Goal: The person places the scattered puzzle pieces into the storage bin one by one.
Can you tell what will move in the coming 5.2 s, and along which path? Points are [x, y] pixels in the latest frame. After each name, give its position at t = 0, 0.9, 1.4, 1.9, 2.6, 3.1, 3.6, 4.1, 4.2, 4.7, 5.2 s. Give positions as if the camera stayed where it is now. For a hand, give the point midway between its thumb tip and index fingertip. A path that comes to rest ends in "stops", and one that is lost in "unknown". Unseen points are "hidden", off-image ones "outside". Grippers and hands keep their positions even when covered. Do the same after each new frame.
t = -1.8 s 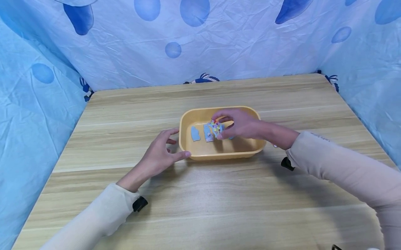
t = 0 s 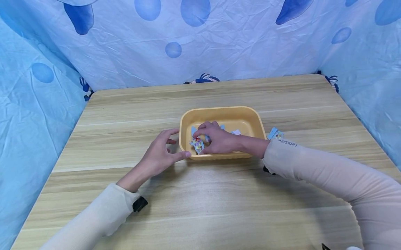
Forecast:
right hand: [192, 147] [200, 139] [209, 133] [215, 131] [230, 123] [244, 118] [259, 116] [275, 116] [276, 117] [282, 123] [282, 130]

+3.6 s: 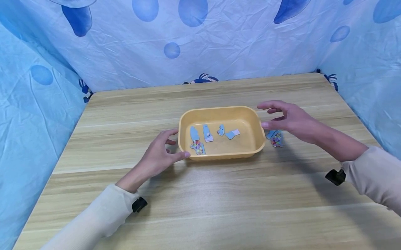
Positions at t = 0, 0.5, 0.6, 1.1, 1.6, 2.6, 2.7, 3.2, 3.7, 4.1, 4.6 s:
right hand: [258, 115] [273, 116] [275, 116] [281, 122] [281, 129] [276, 140] [276, 140] [276, 142] stops

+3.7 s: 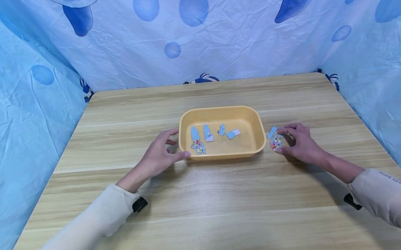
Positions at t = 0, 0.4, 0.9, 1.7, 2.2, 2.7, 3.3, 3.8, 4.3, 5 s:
colorful cartoon puzzle piece: [276, 142] [276, 143] [276, 142] [281, 125] [279, 115] [267, 110] [237, 118] [226, 129] [219, 137] [216, 145]
right hand: [276, 143] [274, 144] [274, 143] [280, 123] [277, 116] [264, 110] [235, 118] [222, 129] [215, 139] [212, 146]

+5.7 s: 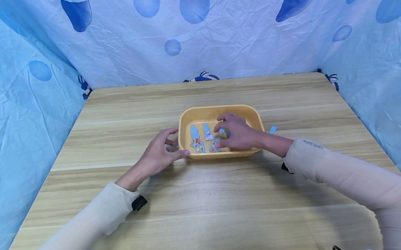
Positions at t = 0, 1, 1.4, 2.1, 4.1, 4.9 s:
right hand: [212, 141] [241, 121] [256, 116] [275, 115] [271, 132] [269, 134]

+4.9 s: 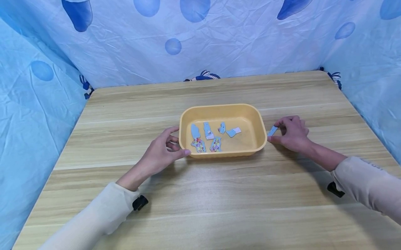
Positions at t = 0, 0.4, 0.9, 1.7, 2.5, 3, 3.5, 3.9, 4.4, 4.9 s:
narrow light blue puzzle piece: [273, 131] [273, 131] [273, 130] [274, 123] [268, 114] [260, 115] [248, 122] [241, 127] [235, 137] [234, 144]
right hand: [271, 133] [270, 133] [270, 132] [272, 122] [266, 113] [257, 115] [245, 123] [237, 128] [233, 138] unknown

